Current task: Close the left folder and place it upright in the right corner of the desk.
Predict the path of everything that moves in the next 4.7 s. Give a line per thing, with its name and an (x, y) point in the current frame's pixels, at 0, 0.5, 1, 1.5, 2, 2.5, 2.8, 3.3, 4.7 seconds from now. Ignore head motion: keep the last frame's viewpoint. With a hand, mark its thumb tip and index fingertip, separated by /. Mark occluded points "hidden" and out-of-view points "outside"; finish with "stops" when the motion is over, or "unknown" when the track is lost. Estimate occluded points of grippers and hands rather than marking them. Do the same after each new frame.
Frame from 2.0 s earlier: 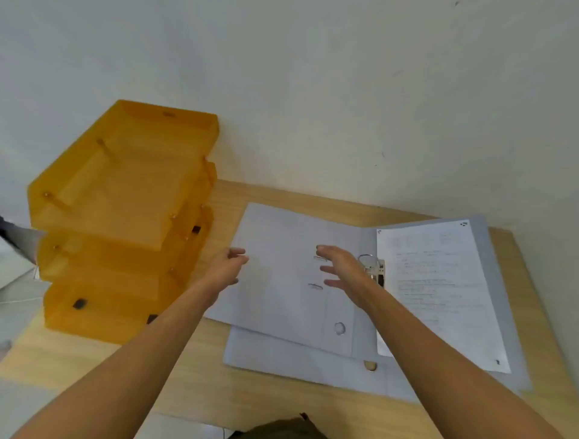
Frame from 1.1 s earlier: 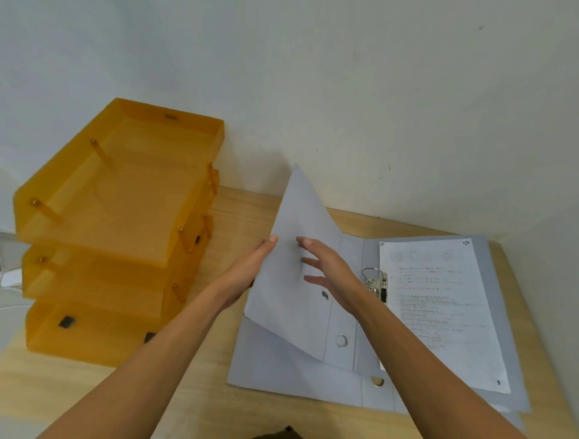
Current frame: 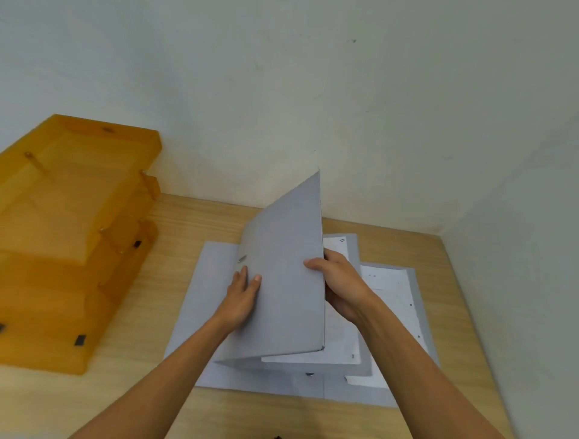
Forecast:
grey lever arch folder: (285, 285) (274, 294) (267, 299) (269, 296) (272, 230) (346, 200) (439, 225) (508, 265) (511, 244)
left hand: (258, 274)/(244, 266) (242, 304)/(222, 295) (239, 312)/(231, 308) (238, 276)/(243, 289) (261, 232)/(264, 228) (358, 260)/(360, 217) (444, 276)/(435, 211) (531, 315)/(507, 263) (528, 288)/(487, 257)
right hand: (308, 265)/(298, 254) (323, 300)/(329, 285) (304, 317)/(322, 290) (294, 321)/(309, 297) (241, 286)/(288, 227) (334, 287)/(361, 223) (417, 296)/(441, 245) (498, 327)/(520, 291) (507, 318)/(512, 302)

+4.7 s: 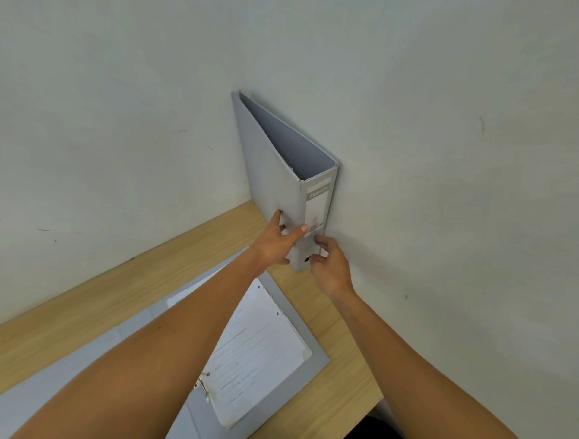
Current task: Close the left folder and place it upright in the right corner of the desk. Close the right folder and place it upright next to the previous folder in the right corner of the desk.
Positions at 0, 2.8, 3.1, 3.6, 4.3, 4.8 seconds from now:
grey lever arch folder: (285, 186) (303, 172) stops
grey lever arch folder: (190, 362) (109, 407) (126, 390) (171, 364) (170, 363) (150, 348)
left hand: (308, 224)/(277, 208) (69, 386)/(71, 366) (83, 408)/(67, 399) (136, 421)/(117, 413) (107, 382)/(140, 376) (116, 330)/(156, 317)
right hand: (316, 257)/(316, 237) (85, 393)/(69, 386) (150, 362)/(133, 355) (221, 370)/(236, 323) (192, 363)/(214, 333) (109, 376)/(134, 306)

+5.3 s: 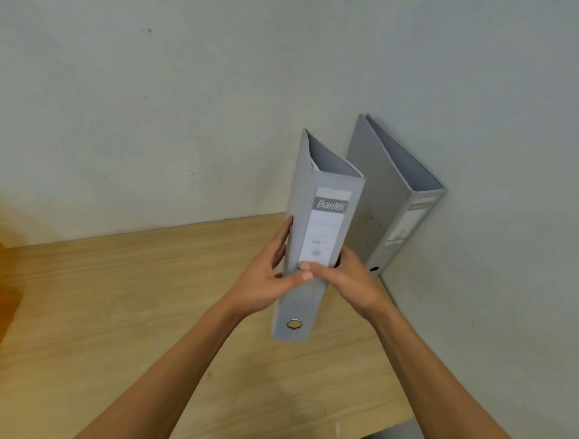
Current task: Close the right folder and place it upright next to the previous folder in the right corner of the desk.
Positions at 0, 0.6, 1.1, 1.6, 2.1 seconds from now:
grey lever arch folder: (315, 231) (336, 247) (347, 224) (355, 203) (356, 199)
left hand: (312, 275)/(293, 218) (328, 312)/(312, 256) (354, 289)/(325, 236) (362, 262)/(333, 216) (363, 259)/(333, 215)
right hand: (301, 265)/(302, 241) (348, 296)/(348, 264) (357, 276)/(358, 261) (369, 247)/(374, 251) (370, 244)/(371, 250)

